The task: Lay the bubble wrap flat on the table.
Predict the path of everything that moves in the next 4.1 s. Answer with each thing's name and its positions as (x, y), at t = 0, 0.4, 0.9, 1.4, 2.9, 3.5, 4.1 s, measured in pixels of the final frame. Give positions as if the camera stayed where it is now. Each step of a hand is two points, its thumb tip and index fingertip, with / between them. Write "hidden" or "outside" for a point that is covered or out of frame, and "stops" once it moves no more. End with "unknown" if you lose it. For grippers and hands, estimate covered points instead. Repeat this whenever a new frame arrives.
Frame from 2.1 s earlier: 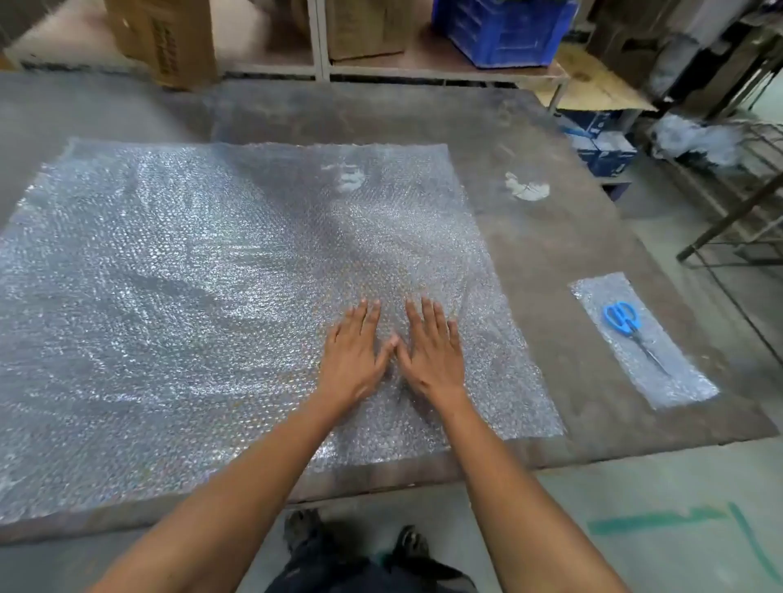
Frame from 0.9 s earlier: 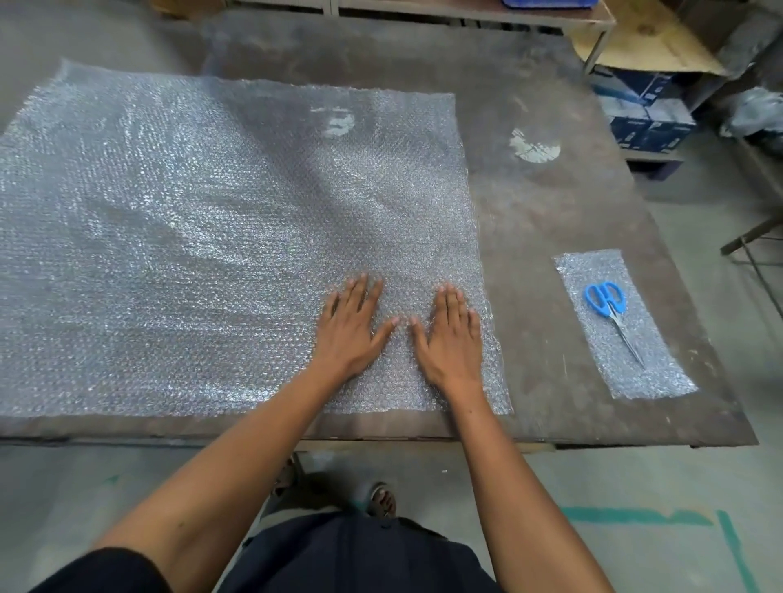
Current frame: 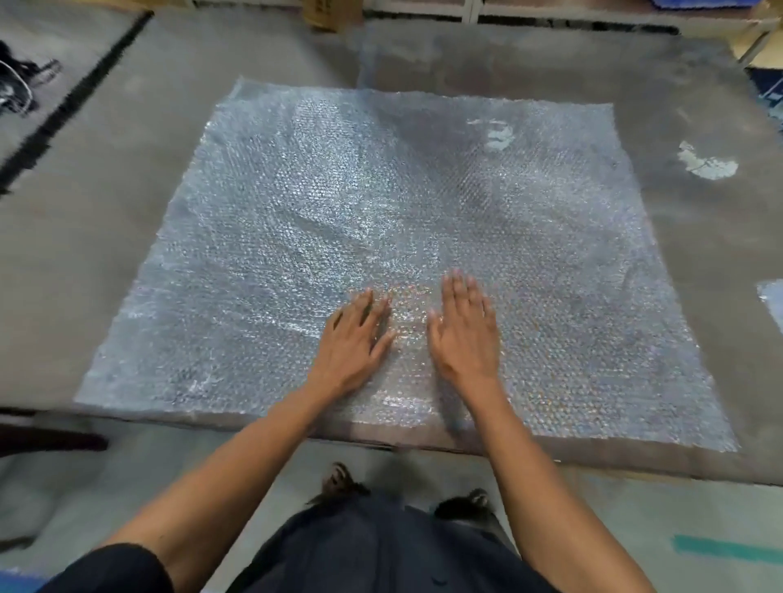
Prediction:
left hand: (386, 326)/(379, 293) (323, 312)/(320, 277) (267, 297)/(261, 267) (210, 296)/(185, 269) (399, 325)/(394, 292) (511, 346)/(499, 307) (587, 349)/(574, 309)
right hand: (428, 308)/(448, 277) (359, 311)/(384, 281) (286, 301)/(312, 273) (222, 300)/(246, 268) (403, 339)/(417, 303) (517, 346)/(530, 313) (613, 353)/(637, 328)

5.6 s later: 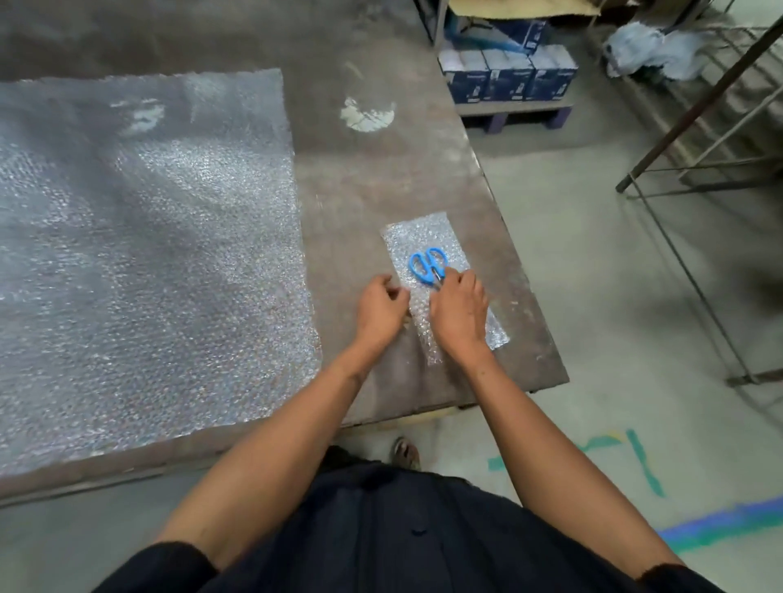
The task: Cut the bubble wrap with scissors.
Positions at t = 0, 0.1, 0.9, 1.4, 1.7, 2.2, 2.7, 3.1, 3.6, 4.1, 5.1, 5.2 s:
small bubble wrap piece: (434, 269) (435, 271) (386, 271) (349, 289) (336, 289) (331, 292) (324, 280) (308, 266) (300, 318) (296, 326) (257, 258) (241, 242)
blue-handled scissors: (434, 276) (433, 277) (392, 258) (351, 269) (346, 269) (356, 256) (370, 248) (422, 228) (391, 270) (395, 297) (374, 228) (361, 204)
left hand: (406, 292)/(393, 282) (412, 288)/(404, 285) (359, 268)/(360, 275) (319, 276)/(326, 288) (313, 277)/(318, 286) (313, 266)/(306, 273) (288, 270)/(292, 273) (202, 256)/(210, 265) (246, 291)/(217, 269) (263, 338)/(257, 307) (189, 229)/(180, 210) (162, 204)/(153, 188)
right hand: (439, 297)/(449, 278) (438, 295)/(449, 277) (362, 282)/(376, 280) (329, 282)/(340, 291) (312, 271)/(321, 287) (320, 270)/(323, 282) (344, 258)/(342, 264) (392, 236)/(387, 229) (359, 283)/(369, 282) (356, 310)/(384, 320) (335, 233)/(353, 226) (319, 205)/(328, 206)

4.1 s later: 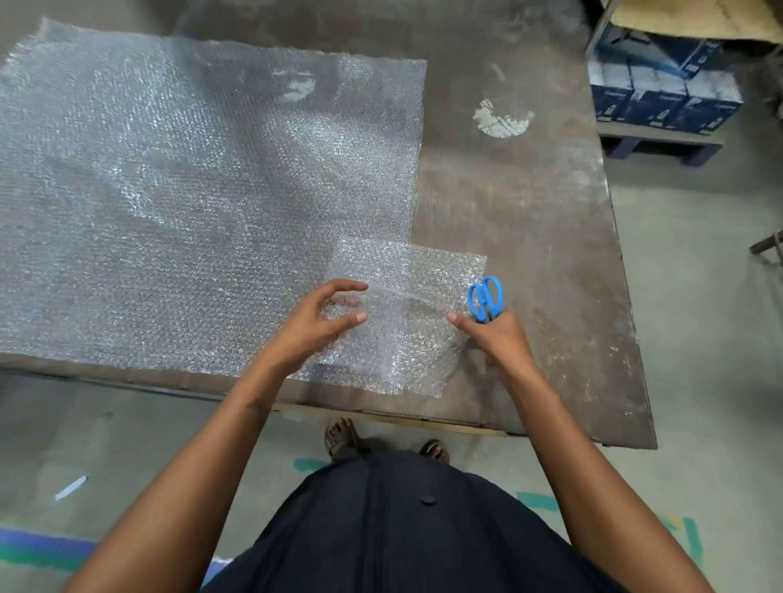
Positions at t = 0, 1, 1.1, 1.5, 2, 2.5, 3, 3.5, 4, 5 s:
small bubble wrap piece: (395, 313) (382, 242) (374, 225) (338, 219) (322, 283) (314, 295) (315, 305) stops
blue-handled scissors: (487, 309) (489, 237) (485, 212) (435, 237) (409, 296) (400, 308) (400, 318) (398, 327) (384, 326) (323, 276)
left hand: (366, 316)/(366, 286) (333, 203)/(327, 183) (320, 177)/(312, 159) (276, 231)/(271, 209) (266, 300)/(266, 268) (256, 309)/(255, 278) (261, 325)/(253, 284) (257, 330)/(253, 301) (316, 338)/(304, 295) (319, 230)/(346, 240)
right hand: (451, 312)/(473, 329) (456, 235)/(472, 231) (451, 206)/(457, 207) (402, 252)/(407, 250) (383, 311)/(392, 298) (375, 317)/(384, 312) (379, 326)/(392, 319) (375, 343)/(397, 313) (364, 344)/(381, 307) (337, 299)/(316, 281)

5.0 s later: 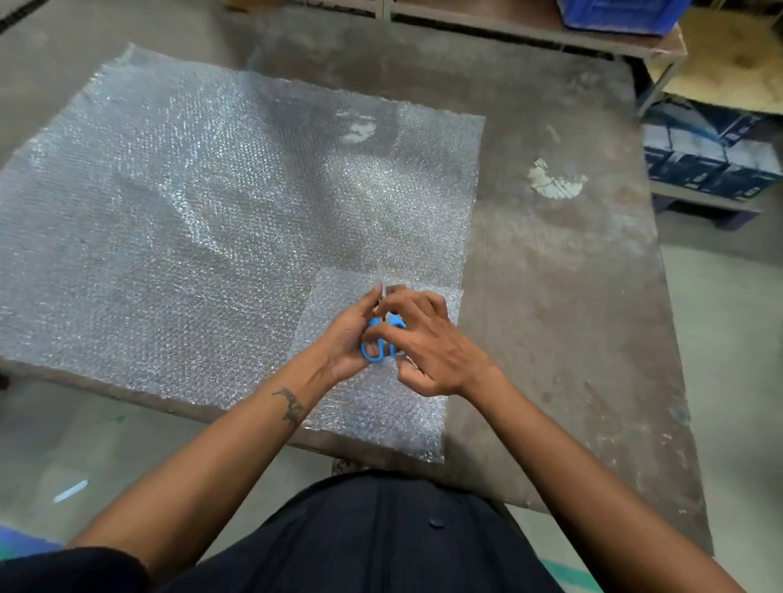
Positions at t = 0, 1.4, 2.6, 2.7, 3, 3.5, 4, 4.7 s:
large bubble wrap sheet: (251, 226) (251, 226) (269, 246) stops
small bubble wrap piece: (373, 367) (376, 346) stops
blue-handled scissors: (383, 333) (512, 277) (491, 288) (490, 285) (474, 280) (468, 285) (453, 280) (437, 279)
left hand: (382, 285)/(405, 296) (464, 288)/(451, 289) (458, 295)/(453, 294) (456, 296)/(451, 295) (455, 297)/(451, 296) (452, 301)/(449, 296) stops
right hand: (398, 361)/(377, 338) (520, 276)/(531, 295) (492, 291)/(511, 301) (494, 285)/(510, 302) (480, 282)/(495, 300) (468, 287)/(486, 299) (456, 282)/(475, 294) (439, 280)/(455, 295)

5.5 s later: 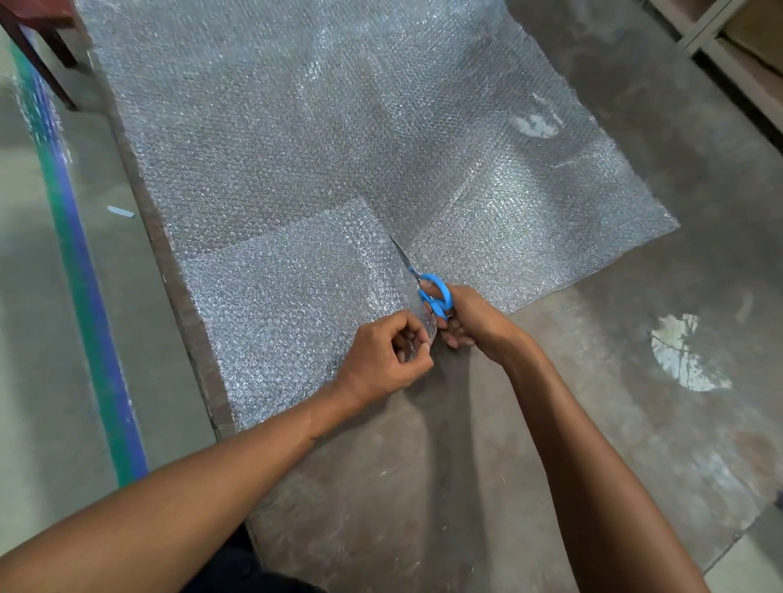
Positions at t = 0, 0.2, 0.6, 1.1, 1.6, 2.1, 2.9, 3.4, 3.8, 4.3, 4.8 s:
large bubble wrap sheet: (343, 142) (343, 142) (340, 142) (337, 141) (332, 137) (322, 133) (315, 125) (311, 104) (314, 111) (293, 95) (294, 92)
small bubble wrap piece: (308, 303) (309, 304) (308, 305) (316, 327) (318, 327) (315, 328) (313, 336) (303, 326) (308, 333) (309, 325) (309, 325)
blue-handled scissors: (421, 280) (422, 279) (413, 267) (412, 262) (402, 252) (389, 240) (374, 217) (362, 203) (361, 202) (358, 192) (353, 190)
left hand: (424, 347)/(420, 342) (423, 347)/(419, 342) (420, 344)/(415, 339) (382, 263)/(368, 207) (369, 280)/(358, 218) (367, 280)/(355, 220) (366, 280)/(354, 220) (353, 258)/(341, 211) (355, 275)/(346, 223) (323, 228)/(329, 176) (300, 216)/(323, 177)
right hand: (421, 284)/(428, 315) (421, 281)/(427, 313) (414, 265)/(421, 300) (414, 264)/(419, 296) (406, 252)/(408, 286) (397, 240)/(394, 278) (374, 218)/(378, 254) (362, 204)/(369, 235) (362, 201)/(364, 230) (360, 192)/(363, 224) (351, 191)/(356, 221)

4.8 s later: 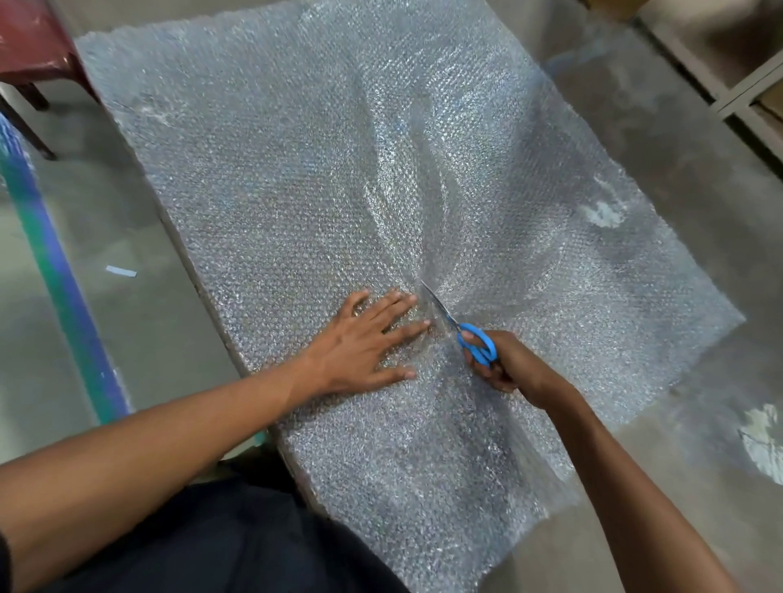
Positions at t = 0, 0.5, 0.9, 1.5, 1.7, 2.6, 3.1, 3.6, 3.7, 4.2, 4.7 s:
large bubble wrap sheet: (394, 230) (399, 236) (405, 238) (390, 231) (387, 227) (385, 221) (385, 217) stops
blue-handled scissors: (462, 329) (447, 313) (436, 298) (422, 283) (416, 275) (405, 263) (399, 251) (395, 245) stops
left hand: (416, 367)/(426, 313) (415, 372)/(427, 316) (414, 376)/(427, 318) (411, 380)/(423, 323) (410, 379)/(424, 323) (365, 289)/(355, 235) (368, 293)/(373, 240) (375, 282)/(378, 250) (376, 273)/(375, 251) (376, 248)/(368, 240) (375, 250)/(367, 242)
right hand: (462, 331)/(468, 361) (448, 317)/(457, 344) (436, 300)/(439, 330) (421, 284)/(427, 311) (416, 278)/(421, 306) (408, 267)/(412, 294) (403, 253)/(407, 285) (404, 247)/(400, 280) (402, 248)/(400, 279) (402, 244)/(401, 278) (393, 247)/(394, 274)

